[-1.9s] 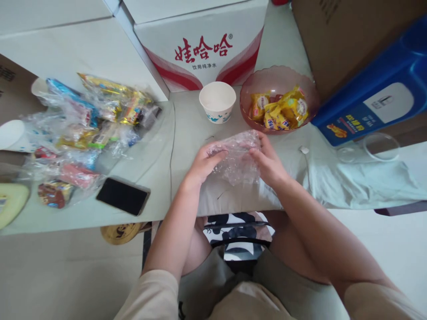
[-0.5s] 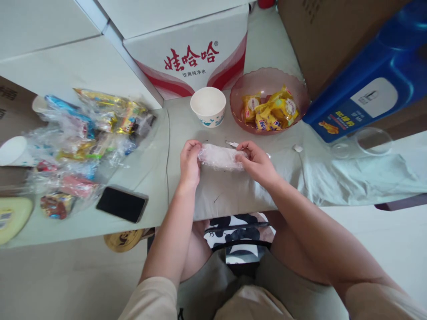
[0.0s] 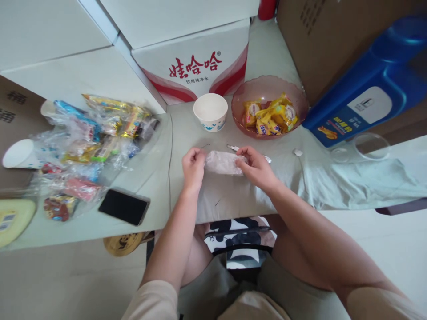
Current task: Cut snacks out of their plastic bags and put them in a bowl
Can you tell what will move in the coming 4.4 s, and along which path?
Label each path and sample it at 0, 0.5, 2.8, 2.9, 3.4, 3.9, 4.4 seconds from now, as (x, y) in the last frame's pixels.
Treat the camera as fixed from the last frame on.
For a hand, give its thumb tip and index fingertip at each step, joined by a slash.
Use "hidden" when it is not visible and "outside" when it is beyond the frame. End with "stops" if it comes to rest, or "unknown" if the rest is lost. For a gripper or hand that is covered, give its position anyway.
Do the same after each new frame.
empty clear plastic bag: (223, 164) (231, 167) hidden hidden hidden hidden hidden
clear plastic snack bag: (132, 124) (132, 124) (132, 124) (142, 122) (144, 129) (217, 171) (214, 166)
bunch of yellow snack bars: (132, 121) (132, 121) (132, 121) (139, 117) (139, 118) (209, 153) (203, 145)
left hand: (205, 152)/(201, 161) (226, 159)/(222, 159) (154, 92)/(152, 96) (138, 125)/(132, 124) (141, 137)/(137, 125) unknown
right hand: (235, 162)/(236, 157) (234, 163)/(233, 161) (225, 180)/(217, 181) (223, 179)/(217, 180) (222, 179)/(215, 180) (212, 180)/(207, 152) (213, 168)/(212, 156)

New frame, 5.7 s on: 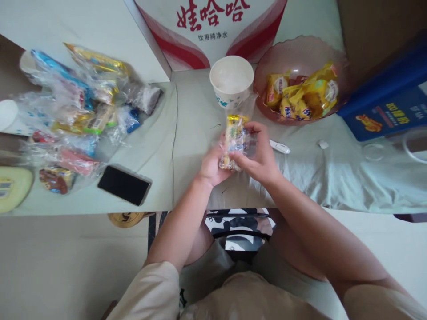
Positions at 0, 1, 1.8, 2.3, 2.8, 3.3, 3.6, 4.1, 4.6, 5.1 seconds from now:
clear plastic snack bag: (238, 135) (248, 133) (230, 141) (229, 152) (228, 146) (228, 146) (228, 140) (198, 126) (235, 146) (236, 149)
bunch of yellow snack bars: (234, 140) (247, 138) (229, 141) (228, 152) (226, 146) (226, 145) (225, 139) (197, 125) (235, 146) (235, 148)
white utility knife: (276, 146) (276, 146) (276, 146) (276, 146) (259, 136) (257, 135) (251, 136) (246, 148) (275, 141) (275, 141)
left hand: (231, 145)/(239, 137) (241, 158)/(251, 135) (238, 149)/(224, 125) (238, 153)/(233, 136) (231, 147)/(229, 138) (229, 146)/(229, 137) (226, 144)/(229, 133) (202, 128)/(191, 115) (231, 143)/(218, 125) (224, 140)/(221, 147)
right hand: (229, 152)/(241, 128) (251, 128)/(249, 117) (237, 142)/(227, 135) (238, 146)/(230, 143) (262, 143)/(254, 125) (263, 144)/(252, 133) (256, 145)/(248, 135) (255, 154)/(242, 144) (250, 163)/(237, 145) (253, 163)/(251, 161)

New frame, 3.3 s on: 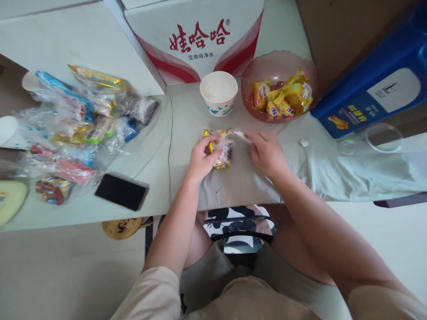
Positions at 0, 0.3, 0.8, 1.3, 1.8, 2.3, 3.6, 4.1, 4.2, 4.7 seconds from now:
clear plastic snack bag: (220, 148) (219, 143) (191, 131) (226, 148) (227, 151) (240, 161) (214, 174) (157, 179) (151, 175) (147, 168)
bunch of yellow snack bars: (218, 148) (217, 143) (190, 131) (226, 148) (227, 150) (240, 153) (234, 142) (222, 170) (227, 168) (277, 71)
white utility knife: (246, 138) (240, 138) (236, 150) (259, 142) stops
left hand: (221, 149)/(220, 141) (217, 147)/(220, 137) (195, 133)/(185, 122) (221, 146)/(210, 130) (216, 143)/(214, 150) (230, 144)/(224, 138) (218, 169)/(203, 169) (121, 140)/(138, 161) (104, 147)/(124, 164) (118, 136)/(132, 155)
right hand: (251, 146)/(241, 136) (244, 146)/(236, 138) (244, 155)/(232, 146) (240, 163)/(228, 147) (243, 162)/(241, 162) (230, 160)/(238, 142) (218, 164)/(216, 162) (220, 192)/(215, 184) (223, 193)/(217, 186) (258, 91)/(268, 53)

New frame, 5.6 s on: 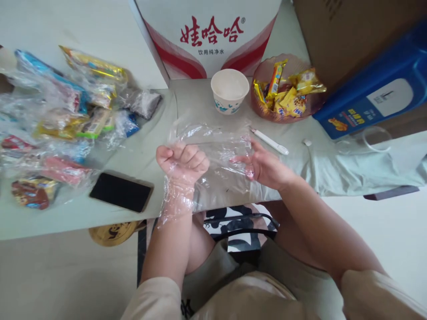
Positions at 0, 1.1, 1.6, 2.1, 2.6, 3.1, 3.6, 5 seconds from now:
clear plastic snack bag: (204, 166) (238, 163) (242, 164) (241, 165) (242, 184) (242, 152) (244, 143) (234, 158)
left hand: (167, 131)/(176, 160) (210, 144)/(209, 144) (204, 142)/(198, 133) (194, 130)/(190, 144) (215, 145)/(206, 155) (197, 119)/(227, 137) (234, 150)/(231, 146) (227, 146)/(217, 129)
right hand: (248, 154)/(243, 141) (277, 143)/(271, 140) (279, 143)/(279, 132) (288, 133)/(287, 147) (271, 137)/(263, 144) (249, 159)/(246, 160) (257, 152)/(254, 144) (248, 156)/(249, 136)

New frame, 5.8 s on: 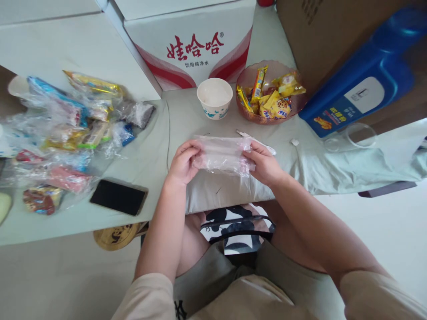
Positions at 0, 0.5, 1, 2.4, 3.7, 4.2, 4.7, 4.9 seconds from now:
clear bag of gold-wrapped snacks: (93, 84) (93, 84) (93, 84) (93, 84) (72, 101) (98, 108) (112, 116) (119, 121)
left hand: (200, 150)/(198, 149) (203, 145)/(197, 141) (226, 162)/(220, 154) (204, 73)/(201, 73) (79, 112)/(81, 117) (139, 145)/(123, 121) unknown
right hand: (241, 151)/(240, 151) (236, 158)/(238, 150) (226, 164)/(231, 158) (245, 119)/(247, 117) (208, 173)/(205, 175) (213, 174)/(208, 175) (209, 175)/(206, 176) (206, 169)/(203, 165)

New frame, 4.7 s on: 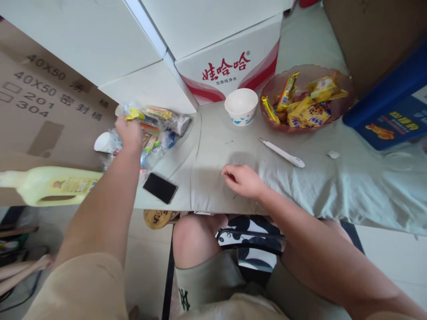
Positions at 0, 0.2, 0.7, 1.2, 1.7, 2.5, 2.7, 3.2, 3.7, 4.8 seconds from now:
white utility knife: (282, 153) (282, 153) (282, 153) (277, 149) (242, 155) (253, 148) (249, 152) (248, 156) (248, 156) (262, 152)
clear bag of gold-wrapped snacks: (159, 128) (162, 132) (252, 142) (220, 147) (231, 153) (238, 148) (236, 149) (235, 148) (235, 148) (229, 151)
right hand: (226, 179)/(224, 180) (223, 174)/(222, 169) (252, 158)/(253, 149) (273, 152)/(280, 143) (242, 158)/(242, 159) (251, 152)/(251, 151) (248, 157)/(248, 154) (249, 158)/(248, 159) (250, 160)/(250, 160) (264, 155)/(265, 152)

